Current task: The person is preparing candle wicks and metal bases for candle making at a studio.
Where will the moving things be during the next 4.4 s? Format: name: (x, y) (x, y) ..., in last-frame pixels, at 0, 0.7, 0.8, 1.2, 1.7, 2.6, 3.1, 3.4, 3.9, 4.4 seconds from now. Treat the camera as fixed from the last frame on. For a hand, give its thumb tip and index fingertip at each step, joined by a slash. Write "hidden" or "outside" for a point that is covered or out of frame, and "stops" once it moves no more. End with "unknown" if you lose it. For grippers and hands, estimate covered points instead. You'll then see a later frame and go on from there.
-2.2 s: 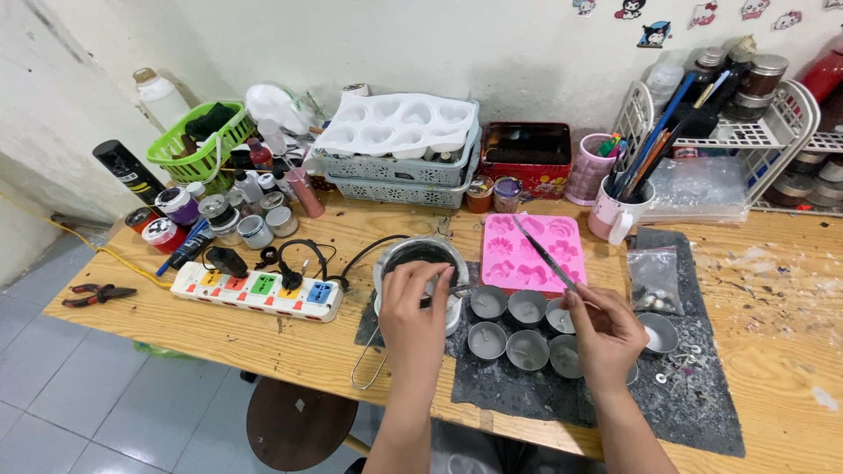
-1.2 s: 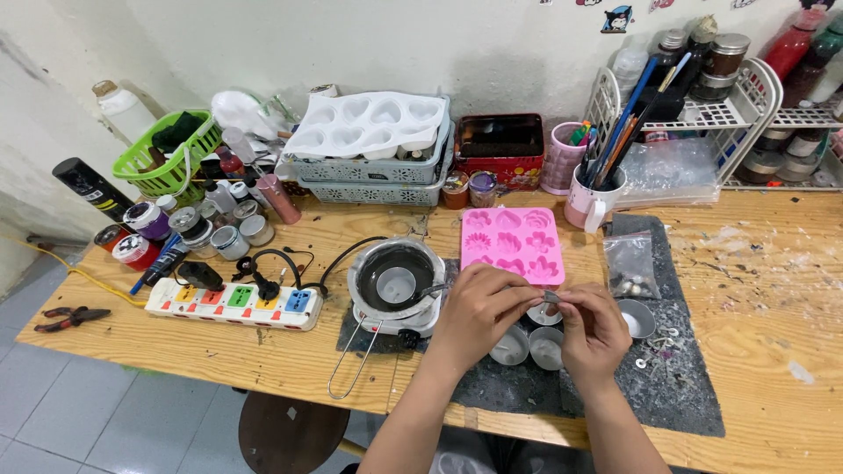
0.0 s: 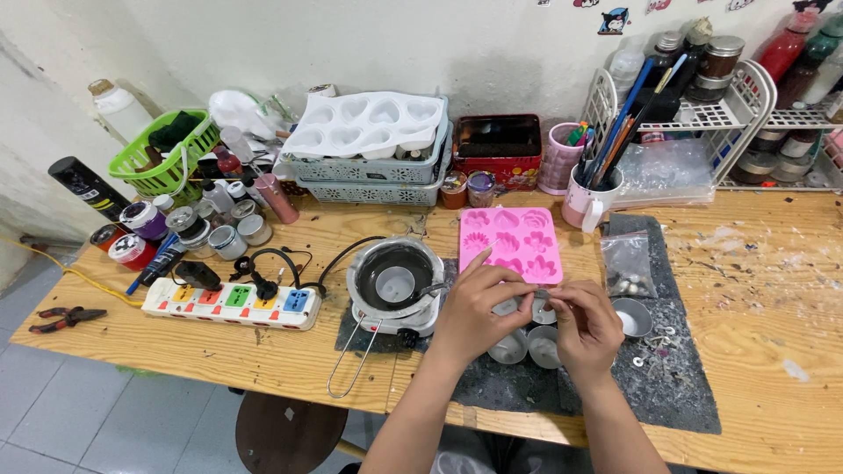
black metal tweezers: (541, 294) (527, 285) (527, 286) (538, 295) (543, 292) (530, 292) (525, 282) (538, 287) (532, 290) (513, 280)
left hand: (529, 300)/(530, 291) (422, 260)/(415, 256) (411, 263)/(409, 244) (531, 305)/(527, 285) (520, 302)/(533, 287) (509, 293)/(511, 278) (434, 266)/(425, 258) (505, 296)/(502, 280) (540, 327)/(532, 314) (521, 301)/(527, 295)
right hand: (551, 298)/(554, 290) (561, 295)/(563, 289) (562, 296)/(564, 289) (552, 301)/(554, 293) (552, 301)/(556, 294) (556, 299)/(560, 294) (576, 290)/(576, 288) (585, 284)/(584, 290) (584, 292)/(587, 300) (549, 316)/(559, 312)

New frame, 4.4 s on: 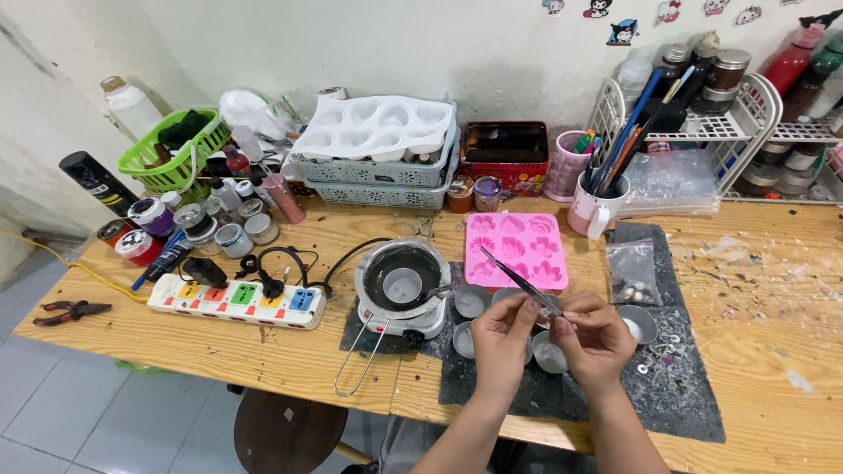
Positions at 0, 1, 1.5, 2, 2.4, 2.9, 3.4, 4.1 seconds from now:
black metal tweezers: (524, 284) (522, 307) (522, 304) (529, 287) (531, 280) (606, 289) (691, 341) (666, 349)
left hand: (532, 305)/(538, 300) (497, 298)/(501, 291) (501, 298)/(493, 289) (457, 297)/(472, 291) (408, 291)/(403, 283) (403, 304)/(402, 299) (287, 350)/(293, 332) (380, 364)/(404, 351)
right hand: (560, 321)/(570, 317) (556, 324)/(567, 322) (556, 323)/(566, 321) (565, 315)/(573, 314) (568, 308)/(576, 308) (627, 326)/(634, 325) (700, 377)/(705, 374) (472, 307)/(472, 271)

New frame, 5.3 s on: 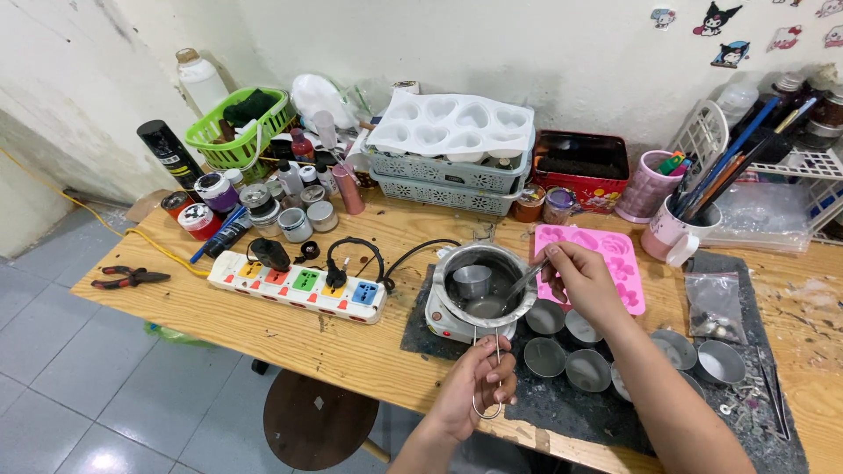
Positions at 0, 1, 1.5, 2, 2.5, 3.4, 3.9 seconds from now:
metal spoon: (522, 282) (512, 270) (513, 282) (496, 282) (498, 288) (509, 279) (505, 283)
small aluminum tealight cup: (472, 280) (497, 284) (493, 292) (478, 289) (482, 296) (498, 288) (485, 294)
left hand: (488, 343)/(507, 349) (493, 354)/(515, 353) (490, 356)/(514, 356) (497, 356)/(519, 356) (498, 360)/(519, 358) stops
right hand: (552, 249)/(536, 264) (537, 291)/(523, 276) (533, 301)/(524, 288) (524, 303)/(509, 286) (527, 304)/(513, 288) (533, 301)/(520, 286) (532, 303)/(520, 289)

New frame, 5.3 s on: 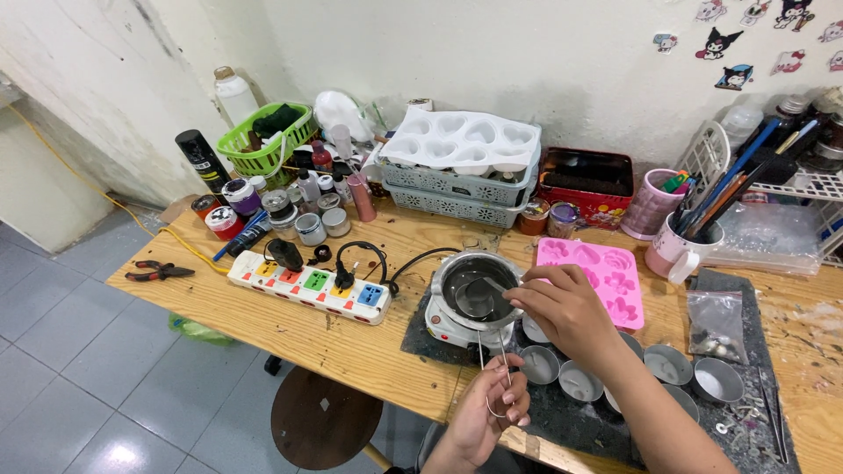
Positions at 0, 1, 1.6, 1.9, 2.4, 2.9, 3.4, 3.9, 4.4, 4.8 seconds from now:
metal spoon: (495, 286) (496, 279) (499, 288) (490, 283) (502, 287) (498, 296) (497, 281) (511, 294) stops
small aluminum tealight cup: (476, 300) (483, 287) (486, 298) (476, 291) (492, 297) (480, 303) (482, 290) (501, 300) (504, 302) (507, 296)

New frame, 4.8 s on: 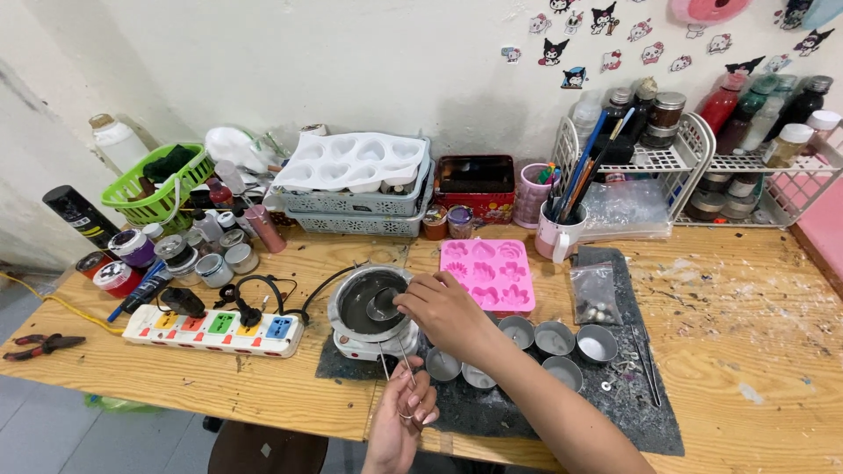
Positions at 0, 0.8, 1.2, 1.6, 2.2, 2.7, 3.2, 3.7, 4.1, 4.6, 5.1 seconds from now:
small aluminum tealight cup: (383, 305) (372, 310) (384, 308) (375, 320) (371, 309) (389, 307) (386, 315) (380, 300) (376, 301) (374, 309) (379, 298)
left hand: (404, 372)/(422, 364) (405, 374)/(423, 365) (403, 373)/(421, 365) (396, 379)/(413, 370) (351, 382)/(365, 365) (320, 379)/(337, 364) (319, 379)/(335, 364) (328, 384)/(339, 366) (338, 389)/(346, 367) (351, 394)/(357, 365) (367, 379)/(391, 359)
right hand: (407, 314)/(399, 302) (401, 320)/(392, 309) (406, 317)/(399, 309) (402, 326)/(395, 315) (403, 321)/(392, 309) (409, 317)/(403, 307) (407, 314)/(401, 307) (419, 303)/(408, 292) (403, 304)/(398, 295) (395, 325)/(389, 315) (405, 283)/(404, 279)

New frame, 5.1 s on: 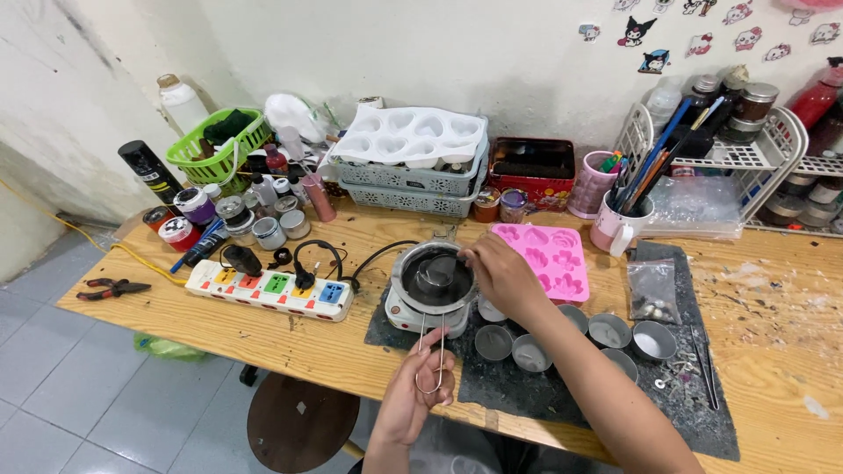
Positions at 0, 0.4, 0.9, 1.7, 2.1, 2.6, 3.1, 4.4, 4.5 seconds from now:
black metal tweezers: (706, 369) (706, 369) (706, 369) (706, 369) (706, 369) (706, 369) (701, 369) (740, 349) (676, 331)
metal spoon: (454, 261) (452, 273) (471, 271) (467, 281) (468, 260) (474, 273) stops
small aluminum tealight cup: (440, 271) (435, 284) (433, 291) stops
left hand: (423, 349)/(445, 333) (431, 350)/(459, 338) (441, 352)/(469, 343) (444, 357)/(472, 347) (445, 356)/(472, 347) (446, 351)/(475, 348) (452, 352)/(478, 351) (452, 359)/(480, 360) (454, 361)/(481, 362)
right hand: (468, 259)/(467, 255) (464, 292)/(460, 281) (480, 269)/(475, 270) (490, 260)/(479, 267) (488, 261)/(482, 255) (473, 280)/(476, 258) (679, 350)/(691, 342) (710, 337)/(713, 330) (658, 324)/(656, 322)

